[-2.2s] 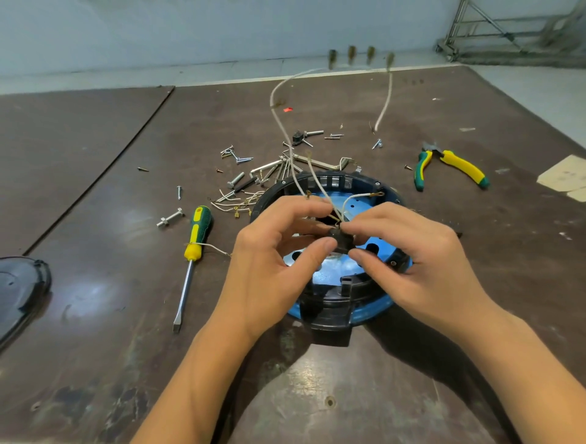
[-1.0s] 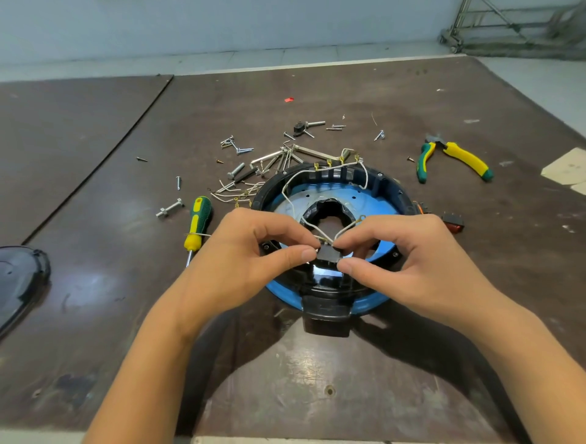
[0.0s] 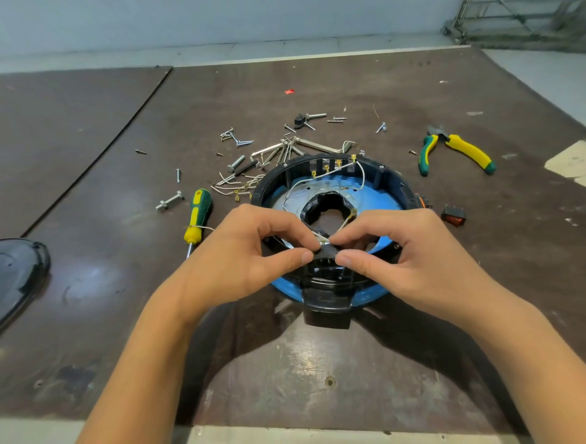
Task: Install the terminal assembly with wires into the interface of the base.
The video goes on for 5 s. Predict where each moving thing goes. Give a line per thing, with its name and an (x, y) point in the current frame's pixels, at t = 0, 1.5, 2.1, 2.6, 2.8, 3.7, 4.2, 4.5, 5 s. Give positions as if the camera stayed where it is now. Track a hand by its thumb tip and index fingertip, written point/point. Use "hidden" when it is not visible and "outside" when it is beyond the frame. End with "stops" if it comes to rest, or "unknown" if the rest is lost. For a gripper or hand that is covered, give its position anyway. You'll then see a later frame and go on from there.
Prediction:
round blue and black base: (330, 231) (330, 231) (330, 231) (330, 231) (330, 231) (324, 233) (310, 238) (312, 238) (305, 249)
black terminal assembly with white wires: (326, 254) (335, 258) (336, 260) (335, 259) (336, 263) (314, 256) hidden hidden hidden
left hand: (310, 253)/(317, 247) (323, 261)/(334, 242) (322, 264)/(334, 241) (324, 262)/(337, 241) (324, 266)/(334, 244) (314, 267)/(328, 237) (353, 308)/(348, 264) (333, 285)/(336, 274) (356, 314)/(345, 276)
right hand: (338, 254)/(332, 240) (352, 256)/(341, 248) (351, 247)/(342, 251) (352, 249)/(350, 255) (355, 252)/(345, 259) (387, 267)/(380, 243) (350, 286)/(341, 261) (400, 235)/(373, 223) (398, 263)/(373, 265)

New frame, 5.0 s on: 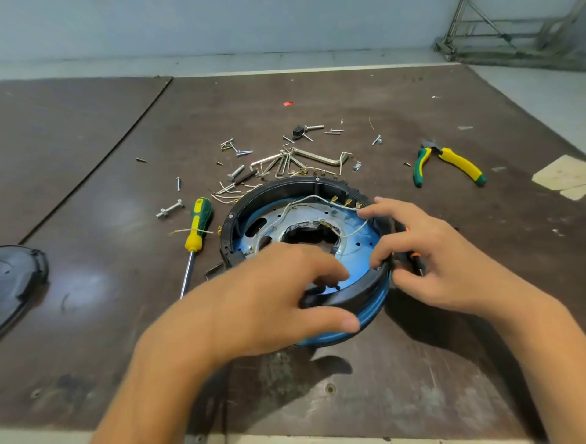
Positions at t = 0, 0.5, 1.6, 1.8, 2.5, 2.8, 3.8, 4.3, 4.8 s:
round blue and black base: (307, 258) (299, 261) (291, 271) stops
black and red switch with metal terminals: (449, 227) (449, 227) (449, 227) (449, 227) (410, 225) (399, 235) (383, 275) (380, 279) (381, 282)
left hand: (357, 322)/(345, 285) (312, 317)/(317, 300) (388, 268)/(361, 241) (375, 259)/(361, 248) (374, 256)/(364, 233) (362, 255)/(363, 239) (353, 261)/(367, 251) (353, 259)/(364, 241) (343, 262)/(363, 241)
right hand: (395, 272)/(372, 274) (389, 263)/(361, 208) (400, 247)/(392, 213) (451, 218)/(440, 201) (421, 227)/(401, 198) (411, 230)/(383, 217) (393, 271)/(380, 261) (387, 277)/(373, 263) (382, 278)/(382, 272)

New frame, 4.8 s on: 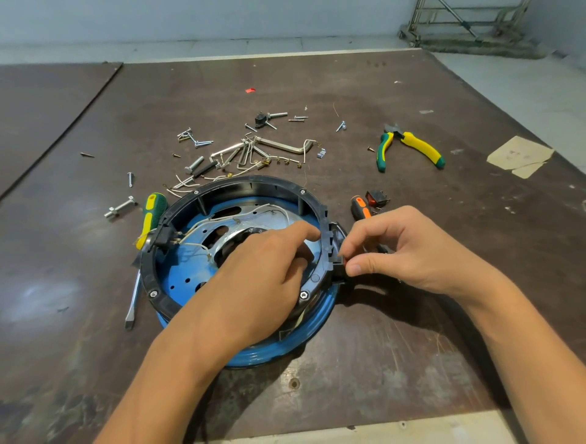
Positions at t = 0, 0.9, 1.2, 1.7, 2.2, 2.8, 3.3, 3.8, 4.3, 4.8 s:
black and red switch with metal terminals: hidden hidden hidden hidden (423, 259) (362, 244) (345, 249) (345, 248) (341, 252) (341, 252)
left hand: (302, 252)/(322, 229) (313, 257)/(324, 258) (313, 256)/(328, 247) (323, 245)/(331, 231) (334, 250)/(338, 220) (334, 254)/(335, 217) (338, 255)/(330, 215) stops
right hand: (341, 266)/(341, 260) (338, 270)/(335, 260) (335, 267)/(337, 258) (346, 258)/(342, 244) (404, 276)/(409, 252) (375, 242)/(364, 228) (354, 250)/(346, 234) (355, 245)/(343, 234) (349, 248)/(338, 234) (346, 251)/(338, 236)

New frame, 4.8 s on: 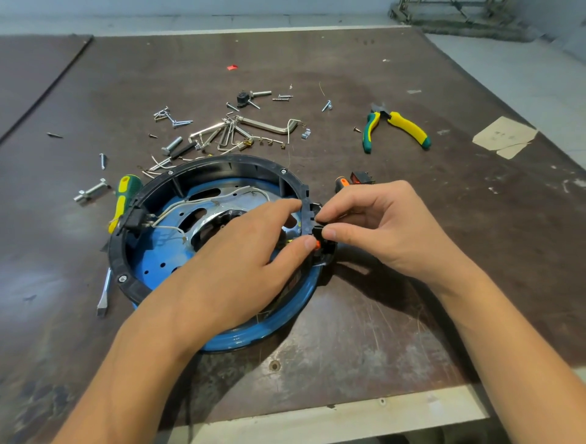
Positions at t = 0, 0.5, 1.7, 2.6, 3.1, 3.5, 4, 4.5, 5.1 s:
black and red switch with metal terminals: hidden hidden (367, 201) (334, 210) (336, 214) (331, 217) (321, 223) (317, 229) (316, 229)
left hand: (315, 235)/(309, 197) (316, 235)/(308, 195) (315, 240)/(319, 198) (319, 241)/(314, 190) (323, 246)/(317, 193) (325, 246)/(318, 195) (323, 247)/(325, 195) (323, 248)/(321, 197) (321, 248)/(320, 207)
right hand: (327, 232)/(319, 216) (326, 227)/(321, 220) (365, 212)/(362, 190) (346, 213)/(332, 205) (345, 221)/(329, 201) (330, 232)/(327, 206) (325, 232)/(315, 209) (320, 228)/(319, 216) (319, 225)/(317, 211)

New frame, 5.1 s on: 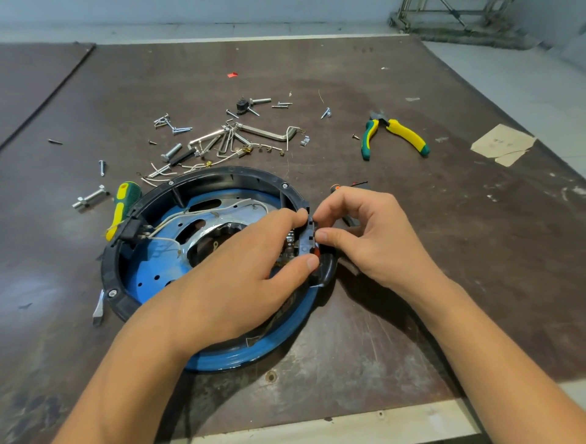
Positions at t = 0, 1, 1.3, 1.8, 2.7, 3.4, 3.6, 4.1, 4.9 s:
black and red switch with metal terminals: (316, 252) (316, 252) (316, 252) (316, 252) hidden hidden hidden hidden (284, 246)
black and red switch with metal terminals: (314, 238) (312, 236) (312, 236) (312, 236) (312, 236) (312, 236) (312, 236) (312, 236) (289, 229)
black and red switch with metal terminals: hidden (365, 203) (368, 193) (320, 209) (313, 211) (312, 220) (312, 220) (312, 219) (288, 213)
left hand: (318, 258)/(318, 216) (312, 252)/(311, 203) (314, 253)/(305, 193) (313, 251)/(301, 189) (312, 253)/(306, 193) (316, 257)/(305, 194) (312, 257)/(305, 193) (314, 253)/(304, 191) (244, 238)/(247, 208)
right hand: (317, 233)/(315, 220) (366, 211)/(356, 185) (362, 198)/(359, 180) (325, 217)/(321, 203) (324, 215)/(308, 198) (312, 213)/(309, 210) (318, 216)/(310, 211) (312, 214)/(307, 211) (281, 264)/(283, 258)

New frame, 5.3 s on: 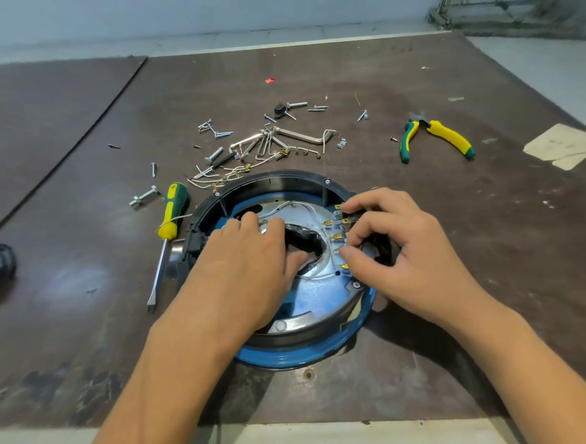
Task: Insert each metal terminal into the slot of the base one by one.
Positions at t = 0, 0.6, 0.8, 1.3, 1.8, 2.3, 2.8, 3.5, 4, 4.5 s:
round blue and black base: (278, 265) (312, 308) (315, 304) (323, 324) (330, 322) stops
black terminal assembly with white wires: (195, 244) (245, 331) (263, 362) (293, 417) (309, 414) (319, 411) stops
black and red switch with metal terminals: (339, 254) (360, 239) (361, 230) (355, 236) (357, 235) (358, 231) (358, 231) hidden hidden hidden
black and red switch with metal terminals: (333, 238) (345, 226) (345, 221) (339, 233) (340, 231) (341, 228) (341, 228) hidden hidden hidden
black and red switch with metal terminals: (346, 222) (328, 220) (330, 216) (321, 231) (322, 228) stops
black and red switch with metal terminals: (339, 210) (312, 215) (314, 211) (302, 229) (303, 228) stops
left hand: (308, 246)/(279, 227) (296, 269)/(295, 246) (296, 242)/(300, 218) (306, 249)/(299, 249) (310, 249)/(302, 253) (310, 244)/(303, 251) (308, 242)/(300, 246) (311, 241)/(302, 248) (309, 238)/(304, 245) (309, 240)/(300, 241)
right hand: (342, 251)/(349, 252) (362, 228)/(356, 187) (367, 218)/(357, 188) (360, 223)/(344, 199) (362, 220)/(342, 194) (360, 212)/(338, 192) (331, 248)/(338, 226) (331, 251)/(326, 248) (329, 246)/(325, 246) (334, 253)/(324, 245)

